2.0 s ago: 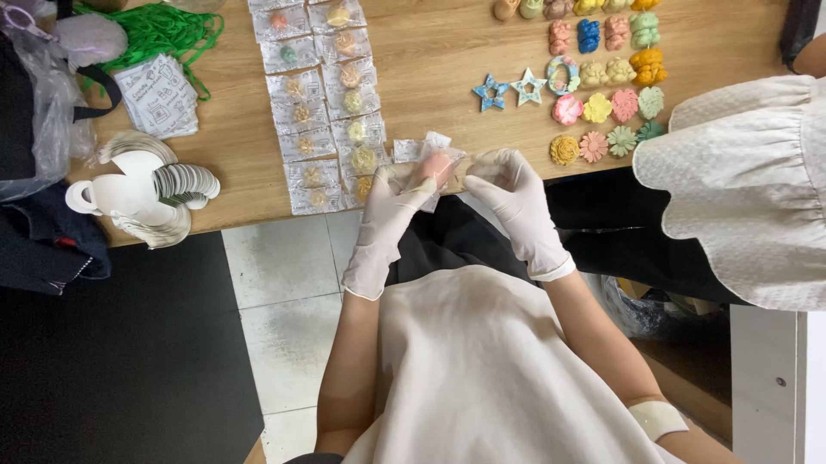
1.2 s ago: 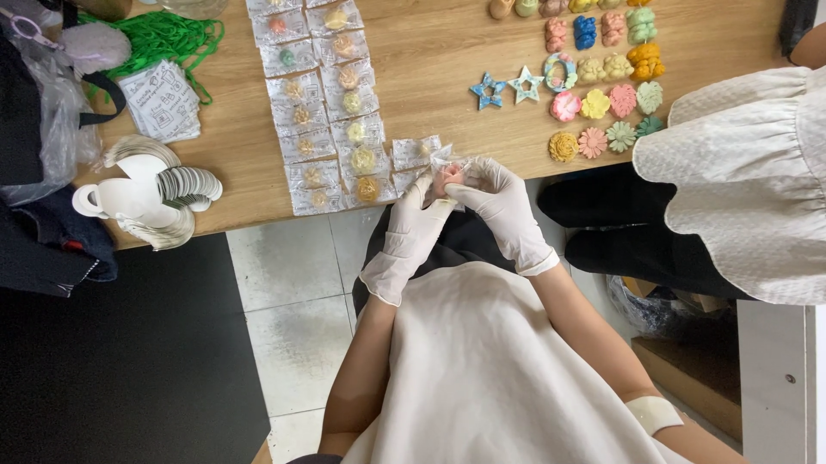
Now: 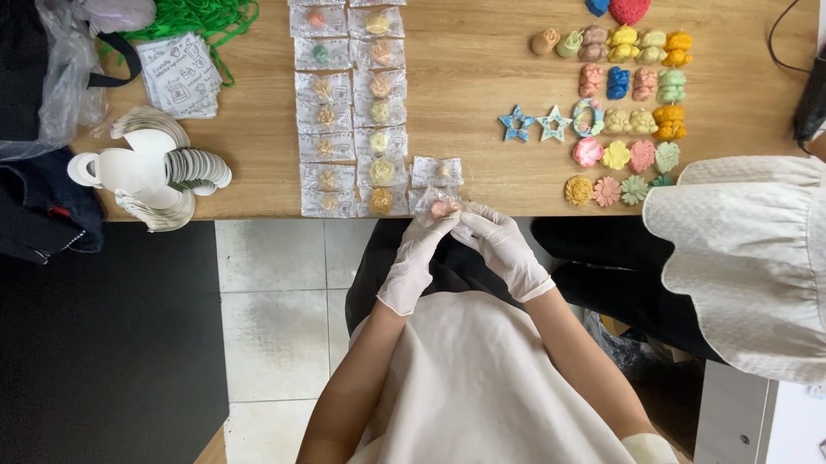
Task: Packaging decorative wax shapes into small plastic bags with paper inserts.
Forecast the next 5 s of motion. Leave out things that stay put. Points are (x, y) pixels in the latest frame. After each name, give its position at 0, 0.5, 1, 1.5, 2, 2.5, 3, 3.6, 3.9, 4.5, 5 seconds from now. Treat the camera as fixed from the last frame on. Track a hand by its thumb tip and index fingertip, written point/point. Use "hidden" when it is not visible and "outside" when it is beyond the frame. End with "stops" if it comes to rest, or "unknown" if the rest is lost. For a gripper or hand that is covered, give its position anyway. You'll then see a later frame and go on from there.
bagged pink wax shape: (441, 209) (435, 155) (420, 152) (425, 147) (424, 146) (442, 121) stops
small printed plastic bag: hidden hidden hidden hidden hidden hidden (172, 34) (455, 164) (471, 186) (520, 184) (521, 146)
left hand: (454, 215)/(454, 206) (443, 230)/(429, 207) (447, 225)/(440, 204) (442, 222)/(436, 204) (434, 222)/(429, 204) (264, 97)/(218, 70) (185, 32)/(178, 31) (410, 144)/(424, 134) (421, 158)/(432, 137) (545, 186)/(512, 142) (532, 160)/(467, 88)
right hand: (467, 216)/(458, 207) (452, 158)/(451, 149) (434, 147)/(433, 138) (434, 169)/(427, 133) (431, 165)/(427, 120) (485, 186)/(505, 120) (501, 185)/(521, 131) (482, 172)/(508, 135) (522, 190)/(530, 174) (566, 201)/(587, 183) (541, 215)/(551, 198)

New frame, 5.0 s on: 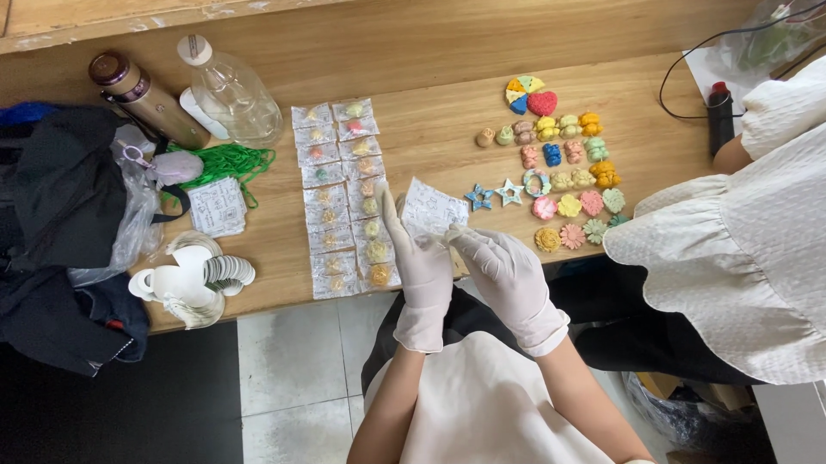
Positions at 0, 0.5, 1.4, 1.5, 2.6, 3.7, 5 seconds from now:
tan wax rosebud: (485, 137) (485, 137) (485, 137) (485, 137) (485, 137) (485, 137) (441, 253)
small printed plastic bag: (432, 214) (460, 208) (438, 228) (442, 231) (449, 247) (437, 253) (394, 233)
left hand: (450, 226)/(390, 188) (456, 229)/(410, 196) (435, 214)/(407, 181) (431, 220)/(419, 182) (445, 248)/(432, 209) (419, 228)/(431, 232) (349, 224)/(376, 204)
right hand: (462, 256)/(456, 238) (459, 257)/(449, 240) (452, 252)/(460, 234) (452, 249)/(464, 229) (462, 244)/(469, 241) (472, 225)/(475, 216) (460, 257)/(443, 246)

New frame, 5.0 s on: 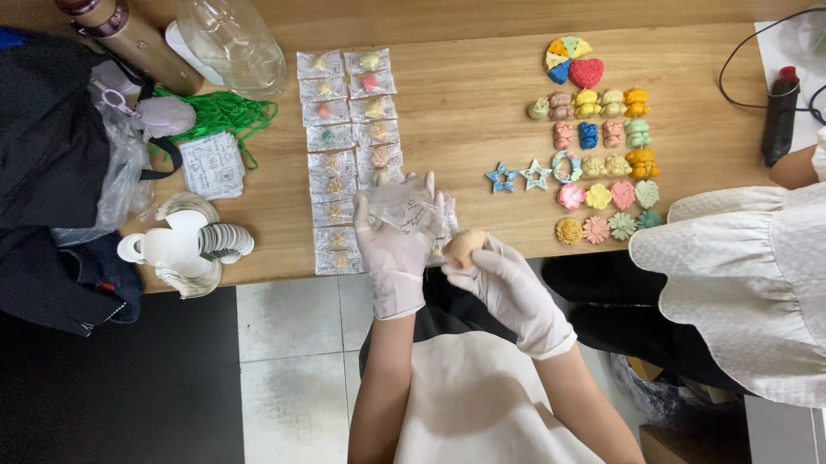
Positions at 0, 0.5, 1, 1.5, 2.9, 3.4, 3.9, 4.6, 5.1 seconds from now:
tan wax rosebud: (463, 246) (444, 266) (455, 251) (470, 244) (438, 248) (439, 241) hidden hidden hidden
small printed plastic bag: (407, 209) (413, 220) (416, 214) (436, 241) (454, 239) (466, 238) (467, 292) (488, 263) (493, 264)
left hand: (356, 197)/(387, 172) (364, 218)/(383, 162) (386, 240)/(385, 161) (419, 261)/(398, 189) (424, 234)/(461, 227) (439, 242)/(443, 225) (443, 280)/(481, 286) (456, 262)/(453, 235) (453, 244)/(463, 220)
right hand: (482, 250)/(462, 232) (459, 269)/(443, 252) (465, 257)/(461, 243) (470, 264)/(486, 240) (470, 278)/(459, 256) (472, 288)/(465, 271) (495, 295)/(485, 236) (515, 244)/(514, 211) (530, 235)/(529, 227)

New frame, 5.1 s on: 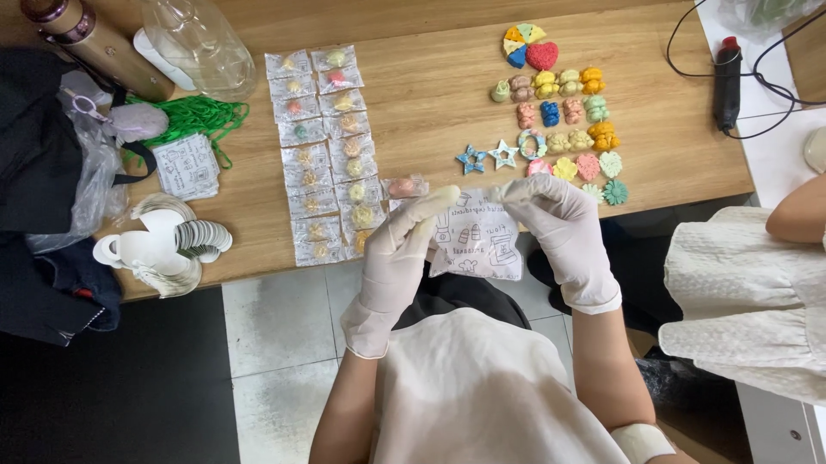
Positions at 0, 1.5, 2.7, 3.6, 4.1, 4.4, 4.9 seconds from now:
tan wax rosebud: hidden hidden hidden (457, 245) (444, 262) (431, 264) (404, 193)
small printed plastic bag: (475, 236) (459, 233) (459, 248) (452, 236) (440, 256) (426, 261) (402, 192)
left hand: (433, 219)/(441, 194) (446, 240)/(447, 215) (447, 247)/(451, 225) (448, 248)/(438, 227) (439, 258)/(434, 256) (421, 265)/(413, 262) (364, 281)/(364, 276)
right hand: (509, 206)/(507, 197) (480, 241)/(472, 232) (477, 241)/(470, 225) (490, 258)/(465, 221) (449, 268)/(438, 249) (440, 262)/(434, 247) (404, 191)/(406, 182)

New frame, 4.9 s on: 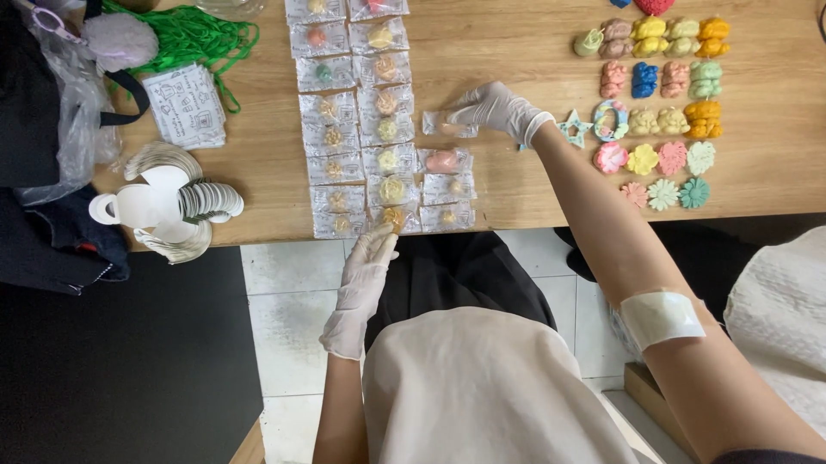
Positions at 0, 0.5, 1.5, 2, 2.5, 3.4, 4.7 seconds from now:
tan wax rosebud: (450, 124) (440, 134) (439, 128) (443, 128) (460, 109) stops
small printed plastic bag: hidden hidden hidden hidden (88, 270) (156, 67) (413, 182)
left hand: (393, 238)/(392, 228) (395, 235)/(395, 225) (393, 235)/(393, 227) (390, 238)/(390, 227) outside/(457, 445) (248, 93)/(163, 69) (380, 203)/(370, 213)
right hand: (452, 124)/(456, 110) (447, 136)/(439, 121) (449, 142)/(436, 112) (454, 145)/(438, 107) (530, 167)/(525, 158) (542, 207)/(532, 194) (496, 217)/(488, 173)

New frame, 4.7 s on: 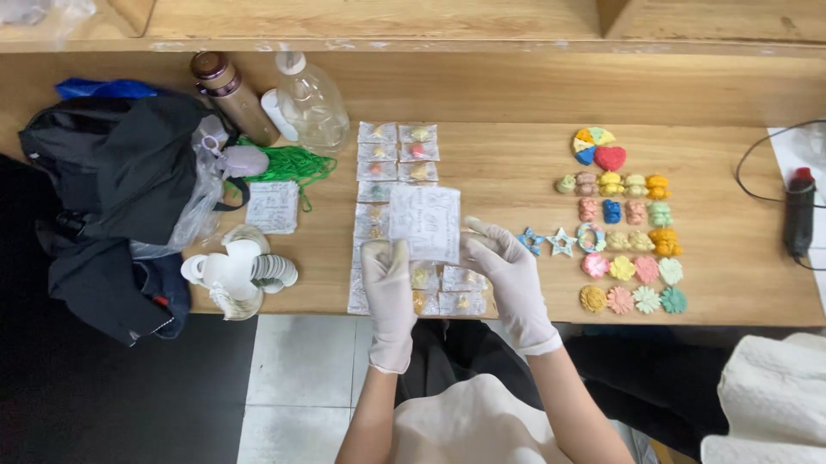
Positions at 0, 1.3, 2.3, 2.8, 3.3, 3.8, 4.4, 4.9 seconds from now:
small printed plastic bag: (425, 223) (473, 283) (491, 240) (491, 230) (477, 237) (479, 236) (492, 250) (500, 248)
left hand: (403, 246)/(397, 253) (475, 285)/(471, 260) (486, 256)/(453, 215) (487, 256)/(454, 198) (480, 239)/(456, 199) (459, 266)/(480, 262) (489, 235)/(463, 192) (484, 248)/(469, 199)
right hand: (475, 245)/(470, 226) (529, 273)/(533, 264) (508, 284)/(503, 261) (502, 280)/(502, 262) (495, 280)/(499, 260) (491, 286)/(492, 262) (508, 283)/(510, 249) (517, 274)/(523, 243)

